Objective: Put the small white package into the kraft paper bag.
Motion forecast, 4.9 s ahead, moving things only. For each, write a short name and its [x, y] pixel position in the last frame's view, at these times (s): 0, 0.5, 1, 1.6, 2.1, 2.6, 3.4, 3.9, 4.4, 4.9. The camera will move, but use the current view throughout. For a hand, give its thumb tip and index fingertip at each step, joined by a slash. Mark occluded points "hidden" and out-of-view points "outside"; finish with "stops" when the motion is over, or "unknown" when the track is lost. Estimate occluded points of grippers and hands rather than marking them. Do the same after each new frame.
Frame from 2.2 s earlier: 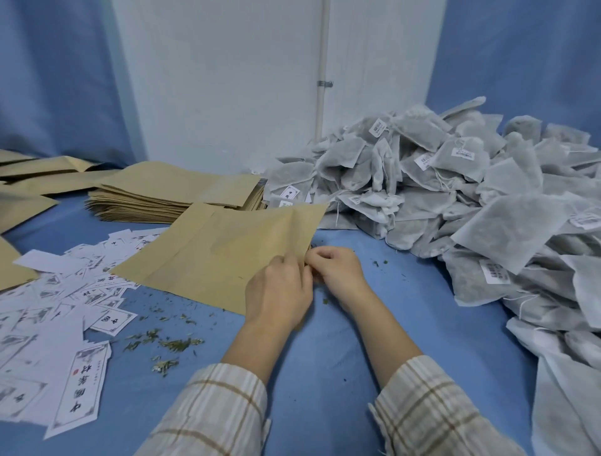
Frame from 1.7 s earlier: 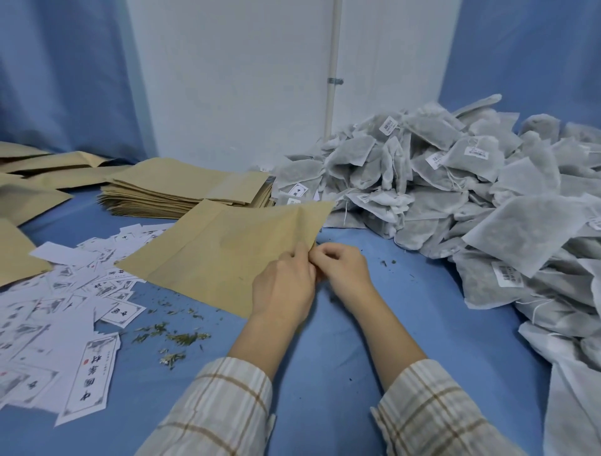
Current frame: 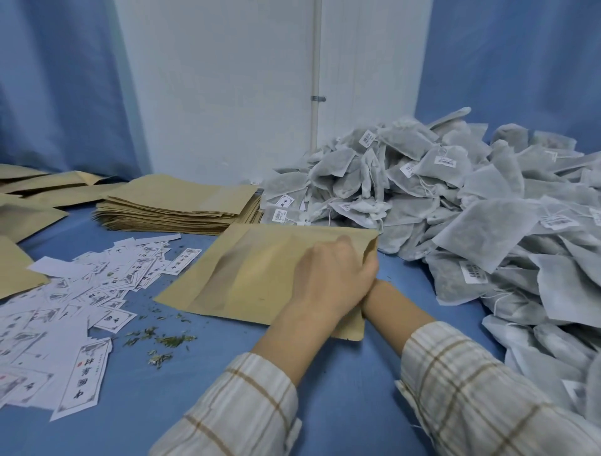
kraft paper bag with window: [268, 277] [246, 271] [299, 277] [304, 264] [312, 261] [318, 297] [332, 307] [355, 316] [351, 314] [368, 323]
small white sachet: [486, 232] [486, 232] [511, 219] [419, 219] hidden hidden hidden hidden hidden hidden
small white sachet: [460, 278] [460, 278] [460, 278] [460, 278] [460, 278] [481, 277] hidden hidden hidden hidden
small white sachet: hidden hidden hidden hidden hidden hidden [553, 301] [531, 292] [584, 252] hidden
left hand: [363, 248]/[344, 258] [327, 239]/[329, 236] [373, 228]/[374, 230] [368, 217]/[372, 220] [382, 217]/[386, 211] [409, 244]/[407, 236] [424, 266]/[427, 256] [455, 260]/[450, 247] [449, 251]/[446, 239] [480, 287]/[484, 265]

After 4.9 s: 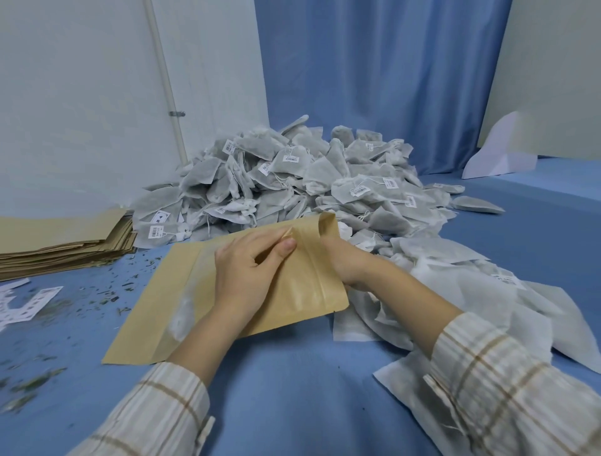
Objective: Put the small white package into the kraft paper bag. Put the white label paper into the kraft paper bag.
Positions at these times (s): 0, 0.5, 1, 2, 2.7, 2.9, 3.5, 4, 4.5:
kraft paper bag with window: [224, 287] [181, 311] [178, 332] [177, 324] [197, 334] [183, 334] [161, 291] outside outside
small white sachet: [376, 315] [376, 315] [326, 251] hidden hidden hidden hidden hidden hidden
small white sachet: [351, 325] [351, 325] [351, 325] hidden [378, 323] [329, 273] hidden hidden hidden
left hand: [292, 237]/[294, 223] [256, 243]/[257, 232] [265, 268]/[268, 258] [253, 255]/[256, 248] [284, 270]/[286, 261] [266, 259]/[266, 250] [232, 226]/[234, 218] [102, 217]/[112, 205] outside
right hand: [306, 257]/[303, 274] [303, 241]/[297, 248] [339, 300]/[333, 286] [276, 250]/[268, 258] [354, 291]/[361, 289] [332, 252]/[338, 261] [256, 250]/[247, 265] unknown

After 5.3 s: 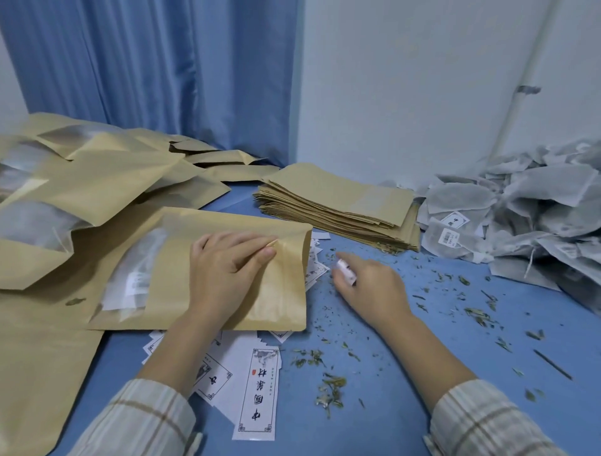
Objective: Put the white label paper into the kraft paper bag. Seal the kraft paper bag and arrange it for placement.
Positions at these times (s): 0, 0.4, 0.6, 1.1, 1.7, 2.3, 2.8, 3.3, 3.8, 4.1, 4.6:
kraft paper bag with window: [202, 271] [227, 276] [278, 286] [327, 246] [405, 196] [457, 240] [494, 251] [508, 234] [480, 251] [488, 260] [439, 177]
left hand: [273, 245]/[276, 236] [302, 249]/[309, 238] [350, 263]/[356, 237] [355, 297]/[382, 198] [445, 98]/[460, 102] [444, 57]/[441, 77] [534, 41]/[484, 103] [553, 16]/[498, 96] [500, 43]/[507, 49] [490, 51]/[502, 57] outside/[575, 7]
right hand: [335, 263]/[335, 248] [321, 252]/[313, 252] [327, 268]/[315, 251] [387, 200]/[366, 205] outside/[581, 99] outside outside outside outside outside outside/[575, 133]

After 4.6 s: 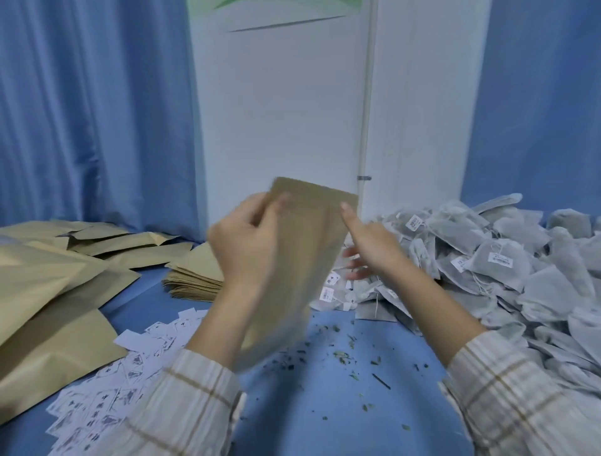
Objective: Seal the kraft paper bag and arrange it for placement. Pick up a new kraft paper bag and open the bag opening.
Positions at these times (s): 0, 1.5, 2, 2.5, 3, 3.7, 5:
kraft paper bag with window: [286, 268] [95, 282] stops
kraft paper bag with window: [199, 261] [199, 261] [199, 261] [228, 263] [213, 285] [285, 359] [299, 388]
left hand: [281, 193]/[282, 221] [168, 299]/[188, 298] [225, 293]/[232, 302] [246, 294]/[249, 302] [241, 308]/[244, 307] [308, 414]/[298, 329] [339, 346]/[341, 342]
right hand: [340, 204]/[348, 238] [148, 273]/[182, 268] [247, 291]/[257, 268] [270, 303]/[267, 301] [268, 339]/[266, 337] [338, 361]/[330, 359] [337, 348]/[328, 352]

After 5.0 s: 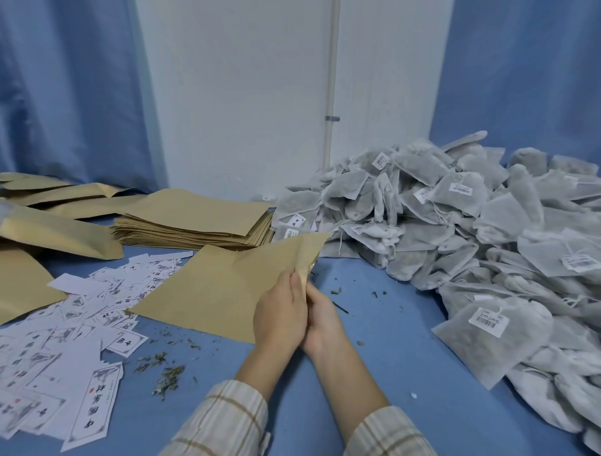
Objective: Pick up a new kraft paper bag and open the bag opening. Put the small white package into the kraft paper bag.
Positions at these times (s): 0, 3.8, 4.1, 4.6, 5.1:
kraft paper bag with window: [230, 285] [239, 297] [283, 314] [301, 316] [295, 313]
small white sachet: [493, 336] [493, 336] [493, 336] [475, 342] [436, 295]
left hand: [294, 270]/[298, 269] [304, 261]/[308, 253] [356, 277]/[358, 271] [371, 275]/[375, 270] [362, 270]/[366, 264]
right hand: [293, 275]/[284, 277] [314, 297]/[314, 298] [380, 296]/[383, 305] [489, 318]/[501, 291] [413, 279]/[434, 276]

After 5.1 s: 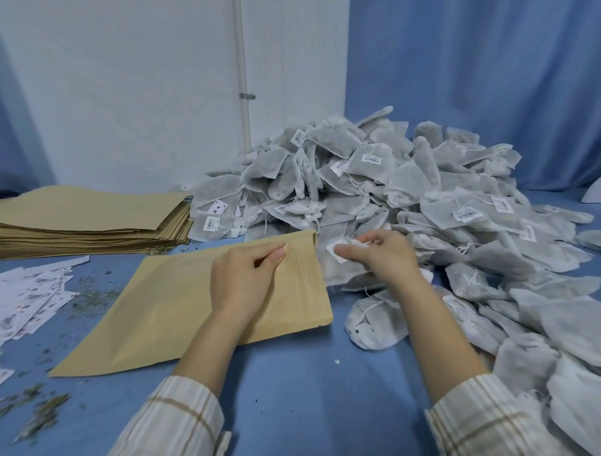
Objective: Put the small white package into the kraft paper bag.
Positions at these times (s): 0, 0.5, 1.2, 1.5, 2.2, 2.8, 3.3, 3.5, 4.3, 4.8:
kraft paper bag with window: [199, 303] [207, 301] [189, 301] [184, 297] [192, 302] [182, 307] [188, 357] [219, 384] outside [246, 444]
small white sachet: [376, 322] [376, 322] [347, 231] [316, 246] hidden hidden hidden hidden hidden hidden
small white sachet: hidden [372, 281] [372, 281] [372, 281] [338, 272] [331, 245] hidden hidden hidden hidden
small white sachet: hidden hidden hidden hidden hidden hidden outside outside outside [553, 444]
left hand: [279, 246]/[283, 240] [289, 248]/[293, 243] [266, 241]/[268, 236] [257, 232]/[257, 226] [267, 236]/[268, 230] [262, 236]/[262, 231] [292, 275]/[297, 268] [330, 292]/[334, 284] [415, 372]/[411, 358] [376, 337]/[371, 322]
right hand: [330, 248]/[350, 243] [329, 269]/[326, 274] [366, 225]/[366, 227] [316, 265]/[318, 248] [344, 262]/[339, 252] [320, 252]/[335, 224] [292, 297]/[290, 317] [337, 338]/[339, 354] outside [510, 354]/[512, 364]

